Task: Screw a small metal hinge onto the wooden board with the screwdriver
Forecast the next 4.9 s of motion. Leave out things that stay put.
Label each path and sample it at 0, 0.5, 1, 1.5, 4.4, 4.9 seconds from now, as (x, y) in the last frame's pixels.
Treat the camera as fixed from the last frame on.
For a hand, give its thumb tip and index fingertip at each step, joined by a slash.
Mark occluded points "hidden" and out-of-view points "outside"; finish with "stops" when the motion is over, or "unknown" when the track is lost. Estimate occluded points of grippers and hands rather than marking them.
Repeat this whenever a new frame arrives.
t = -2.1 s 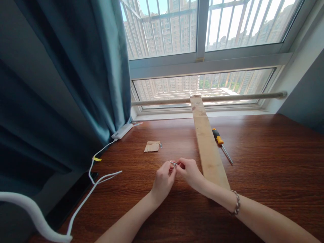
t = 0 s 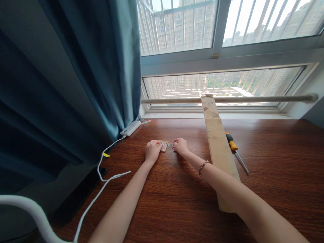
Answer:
long wooden board: (219, 146) (219, 146) (219, 146) (219, 146) (145, 128) (142, 131)
left hand: (162, 144)/(160, 144) (162, 145)/(161, 145) (163, 145)/(161, 145) (169, 146)/(170, 144) (154, 132)/(148, 128) (242, 141)/(236, 149)
right hand: (174, 143)/(172, 142) (174, 146)/(170, 145) (174, 148)/(170, 146) (201, 151)/(196, 151) (245, 166)/(249, 170) (245, 166)/(245, 170)

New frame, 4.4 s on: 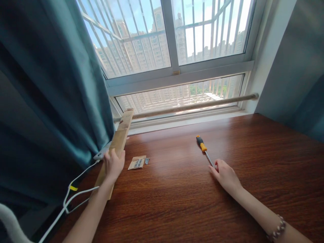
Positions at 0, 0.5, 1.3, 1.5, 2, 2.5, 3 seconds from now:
black and yellow screwdriver: (204, 148) (204, 149) (150, 154) (153, 154) (154, 153) stops
left hand: (125, 151)/(118, 148) (208, 143)/(206, 151) (151, 154)/(149, 157) (155, 154)/(151, 156) stops
right hand: (211, 166)/(215, 169) (211, 166)/(212, 169) (199, 183)/(201, 182) (200, 181)/(203, 181) stops

